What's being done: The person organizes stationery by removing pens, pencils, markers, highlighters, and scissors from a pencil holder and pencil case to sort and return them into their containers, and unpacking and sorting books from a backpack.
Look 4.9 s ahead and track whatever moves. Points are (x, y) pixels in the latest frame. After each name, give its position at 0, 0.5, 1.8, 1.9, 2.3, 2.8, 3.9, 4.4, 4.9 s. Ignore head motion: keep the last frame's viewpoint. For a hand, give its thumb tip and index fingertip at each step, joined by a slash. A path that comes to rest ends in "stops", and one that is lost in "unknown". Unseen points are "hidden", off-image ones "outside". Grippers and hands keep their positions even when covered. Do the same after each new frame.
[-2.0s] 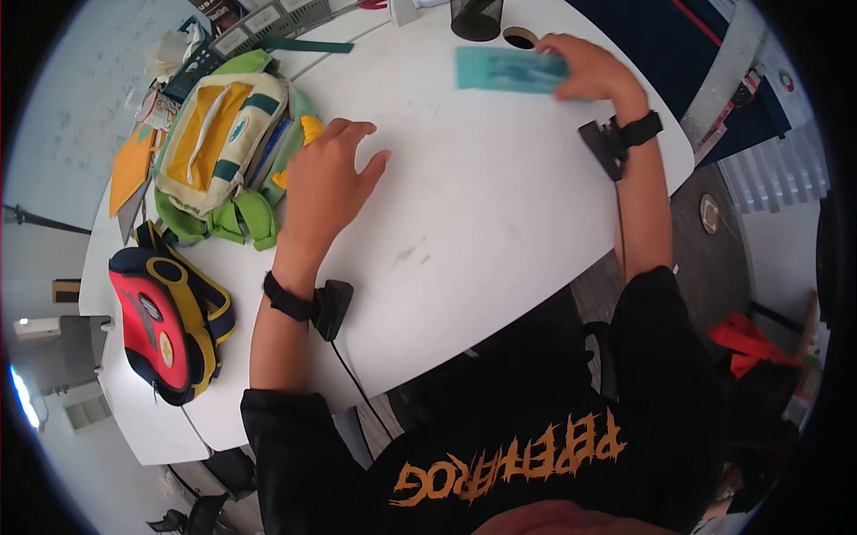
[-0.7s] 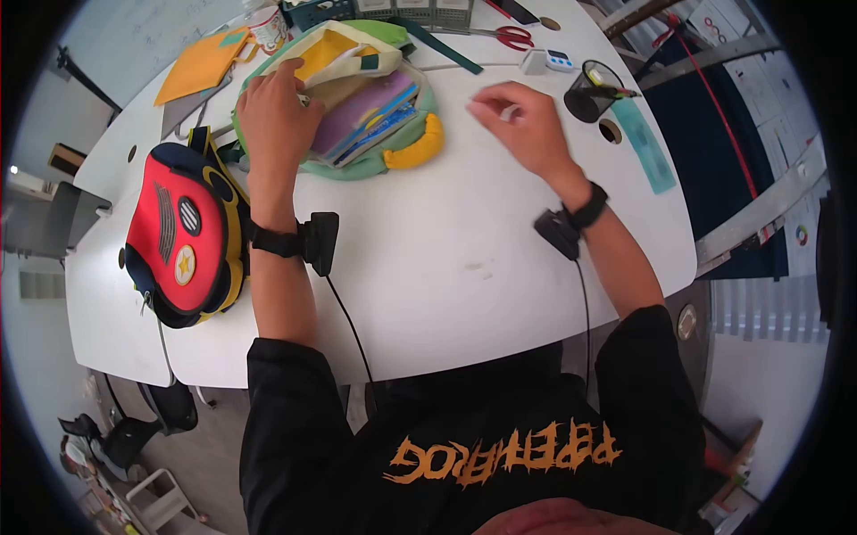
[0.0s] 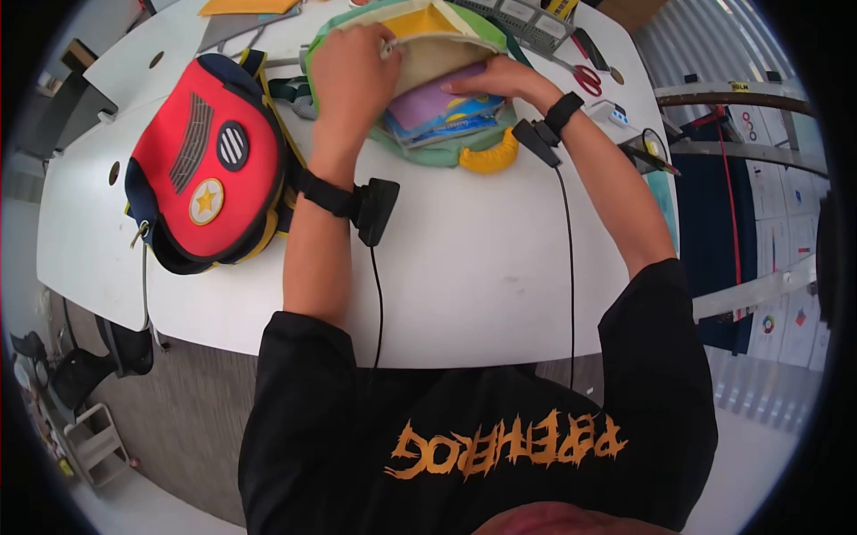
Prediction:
green and cream backpack: (412, 74) (419, 87) (451, 110) (450, 110) (426, 87) stops
purple book: (431, 103) (434, 102) (677, 299) (683, 311) (651, 317) (612, 279) (627, 264) (627, 256) (625, 249)
blue book: (462, 111) (455, 108) (633, 367) (637, 372) (608, 349) (571, 313) (580, 275) stops
orange and blue book: (449, 132) (445, 132) (636, 380) (637, 385) (604, 366) (573, 331) (586, 326) stops
clear plastic folder: hidden hidden (632, 263) (640, 276) (638, 288) (575, 231) (478, 149) (408, 112) (459, 211)
left hand: (398, 56)/(385, 39) (413, 33)/(396, 23) (510, 161)/(520, 128) (505, 208)/(516, 179) (588, 229)/(571, 222) (566, 213)/(560, 204) (471, 201)/(462, 141) (412, 159)/(409, 135) (479, 207)/(475, 207)
right hand: (447, 96)/(462, 73) (442, 92)/(448, 87) (686, 352)/(685, 326) (686, 361)/(686, 336) (650, 345)/(650, 318) (628, 299)/(611, 284) (650, 285)/(638, 280) (634, 289)/(627, 287) (626, 281)/(628, 276)

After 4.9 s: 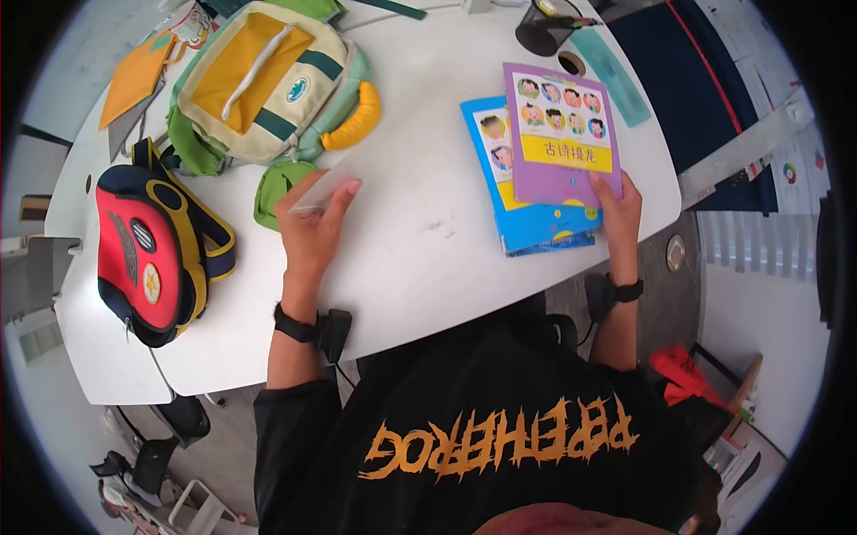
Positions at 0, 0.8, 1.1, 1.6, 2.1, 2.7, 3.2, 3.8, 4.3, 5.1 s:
purple book: (562, 136) (583, 154) (585, 159) (526, 154) (423, 189) stops
blue book: (512, 187) (512, 187) (512, 187) (512, 187) (546, 176) (568, 172) (539, 187) (521, 187) (462, 217) (425, 215)
clear plastic folder: (321, 190) (363, 151) (343, 149) (339, 141) (335, 144) (332, 143) (337, 141) (334, 140) (340, 139) (331, 139)
left hand: (337, 176)/(342, 175) (333, 185)/(329, 152) (330, 191)/(326, 154) (325, 189)/(316, 149) (327, 190)/(323, 149) (323, 190)/(318, 151) (329, 186)/(328, 147) (330, 181)/(333, 152) (336, 178)/(344, 153) (330, 175)/(337, 152)
right hand: (590, 173)/(594, 165) (635, 190)/(630, 177) (636, 192)/(630, 178) (583, 187)/(584, 160) (518, 243)/(535, 191) (590, 233)/(583, 208) (505, 240)/(520, 204) (527, 237)/(573, 191) (494, 258)/(532, 200) (505, 255)/(533, 203)

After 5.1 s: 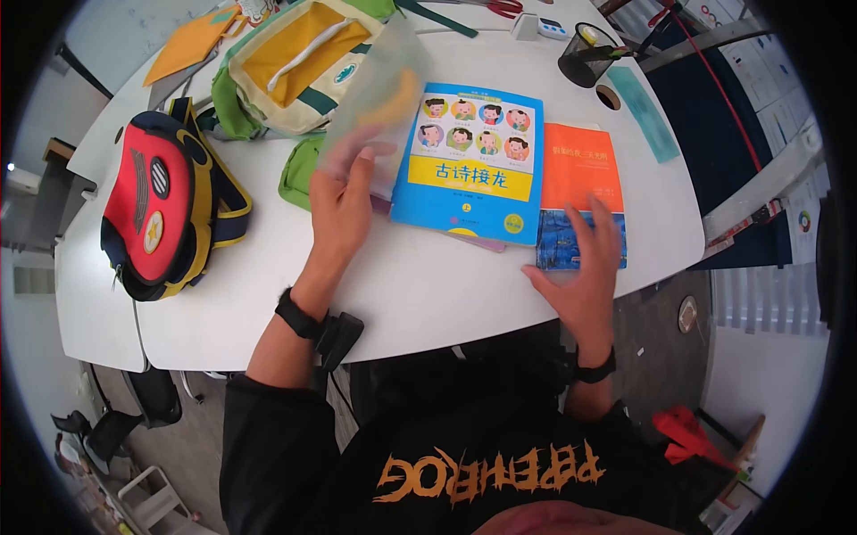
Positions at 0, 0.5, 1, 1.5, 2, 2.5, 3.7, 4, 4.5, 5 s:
orange and blue book: (581, 194) (594, 183) (600, 174) (537, 163) (493, 162) (451, 169) stops
white coverless book: hidden (571, 204) (571, 204) (571, 204) (571, 204) (590, 179) (590, 167) (494, 163) (500, 175) (491, 185)
clear plastic folder: (375, 114) (379, 117) (379, 120) (383, 113) (383, 114) (383, 109) (379, 115) (382, 120) (380, 121) (395, 122)
left hand: (367, 149)/(378, 130) (367, 150)/(380, 131) (371, 155)/(382, 135) (374, 156)/(387, 137) (379, 155)/(391, 135) (371, 148)/(380, 130) (359, 153)/(381, 145) (370, 150)/(389, 141) (368, 154)/(393, 156) (371, 150)/(410, 145)
right hand: (533, 269)/(568, 212) (594, 241)/(625, 208) (641, 234)/(637, 208) (493, 237)/(514, 202) (508, 242)/(551, 182) (566, 248)/(586, 207) (634, 191)/(639, 185) (490, 224)/(494, 190) (530, 196)/(561, 151) (524, 208)/(554, 156)

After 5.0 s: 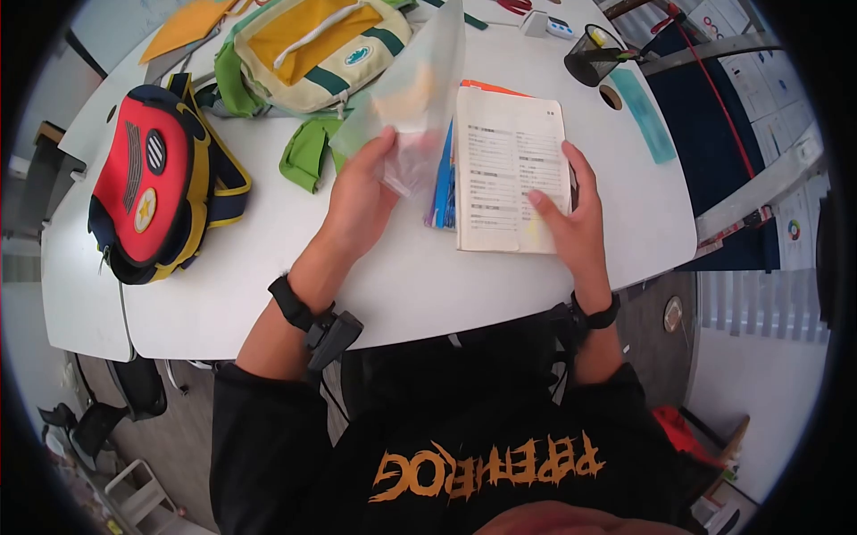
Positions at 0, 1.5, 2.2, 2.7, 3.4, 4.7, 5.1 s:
green and cream backpack: (316, 52) (316, 52) (322, 45) (323, 46) (314, 16) (320, 46) (320, 46)
blue book: (442, 187) (445, 142) (457, 144) (428, 101) (323, 113) hidden hidden
orange and blue book: (485, 88) (468, 78) (499, 69) (461, 19) hidden hidden hidden
white coverless book: (510, 171) (514, 165) (537, 156) (510, 90) (365, 28) hidden hidden
clear plastic folder: (412, 104) (529, 87) hidden hidden hidden hidden hidden
left hand: (387, 130)/(425, 128) (463, 203)/(466, 153) (370, 92)/(362, 77) (368, 82)/(358, 76) outside (415, 76)/(413, 73) (457, 153)/(455, 146)
right hand: (533, 198)/(563, 150) (552, 193)/(567, 156) (561, 194)/(550, 162) (549, 138)/(531, 114) (422, 54)/(410, 60) (551, 47)/(549, 50) (586, 57)/(628, 61)

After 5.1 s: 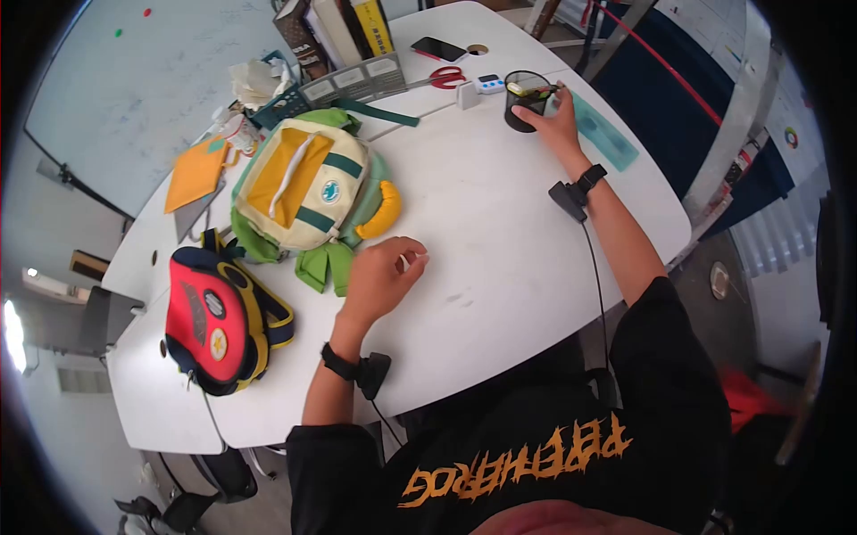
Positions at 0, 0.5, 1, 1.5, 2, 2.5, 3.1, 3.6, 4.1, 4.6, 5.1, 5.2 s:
black mesh pen holder: (526, 100) (518, 110) (462, 171) (454, 190) (448, 202) (486, 152) (440, 200) (437, 206) stops
black marker: hidden hidden hidden hidden (424, 246) (426, 250) (439, 256) (430, 255) (409, 247) (399, 262) (430, 213) (437, 219)
black marker with white lettering: hidden hidden hidden hidden hidden (445, 238) (468, 254) (460, 277) stops
green pencil: hidden hidden hidden (451, 220) (458, 227) (454, 241) (466, 287) (466, 287) (466, 287) (446, 344) (519, 208) (523, 187)
pink pencil: hidden hidden hidden hidden hidden hidden (468, 302) (468, 302) (459, 319) (460, 306) stops
wooden pencil with yellow end: hidden hidden hidden hidden (443, 232) (450, 241) (479, 270) stops
teal pencil: hidden hidden hidden hidden hidden (434, 255) (455, 255) (449, 276) stops
yellow highlighter: hidden hidden (447, 192) (431, 213) (421, 235) (419, 249) (425, 262) (442, 266) stops
wooden pencil with dark tip: hidden hidden hidden hidden hidden (427, 228) hidden hidden (437, 255) stops
left hand: (422, 261)/(420, 255) (436, 263)/(433, 260) (469, 199)/(433, 183) (438, 233)/(422, 203) (444, 254)/(410, 221) (436, 262)/(420, 232) (444, 265)/(432, 252) (444, 259)/(434, 249) (422, 248)/(405, 244) (402, 256)/(390, 248) (426, 226)/(414, 203) (430, 233)/(418, 203)
right hand: (515, 108)/(558, 85) (496, 108)/(509, 97) (451, 209)/(435, 151) (478, 219)/(441, 170) (479, 198)/(437, 199) (482, 176)/(495, 135) (468, 222)/(463, 187) (497, 275)/(495, 256) (497, 313)/(493, 285) (476, 333)/(478, 322) (492, 239)/(494, 230) (494, 208)/(497, 200)

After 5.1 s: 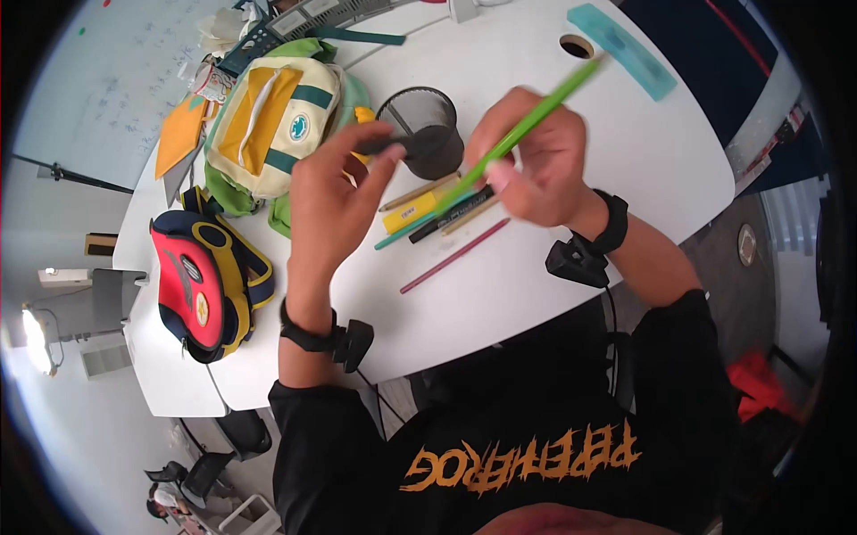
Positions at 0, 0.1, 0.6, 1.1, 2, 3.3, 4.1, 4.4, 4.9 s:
black marker with white lettering: (451, 214) (451, 214) (451, 214) (451, 214) (451, 214) (454, 214) (480, 95) (437, 117) (430, 136)
green pencil: (522, 130) (527, 100) (467, 95) (448, 103) (445, 113) stops
pink pencil: (455, 255) (455, 255) (455, 255) (468, 246) (338, 104) (383, 158) stops
wooden pencil with yellow end: (471, 215) (471, 215) (471, 215) (471, 215) (471, 215) (523, 270) (339, 139) (380, 138) (391, 146)
left hand: (396, 157)/(380, 128) (400, 166)/(383, 128) (339, 298)/(327, 227) (431, 273)/(424, 241) (325, 148)/(312, 135) (501, 301)/(493, 268) (335, 149)/(314, 135) (373, 143)/(359, 122) (325, 135)/(344, 129)
right hand: (479, 172)/(480, 159) (481, 127)/(484, 115) (443, 121)/(440, 103) (444, 120)/(448, 108) (477, 121)/(493, 129) (486, 211)/(480, 191) (487, 94)/(485, 71) (453, 128)/(450, 91) (465, 149)/(491, 153)

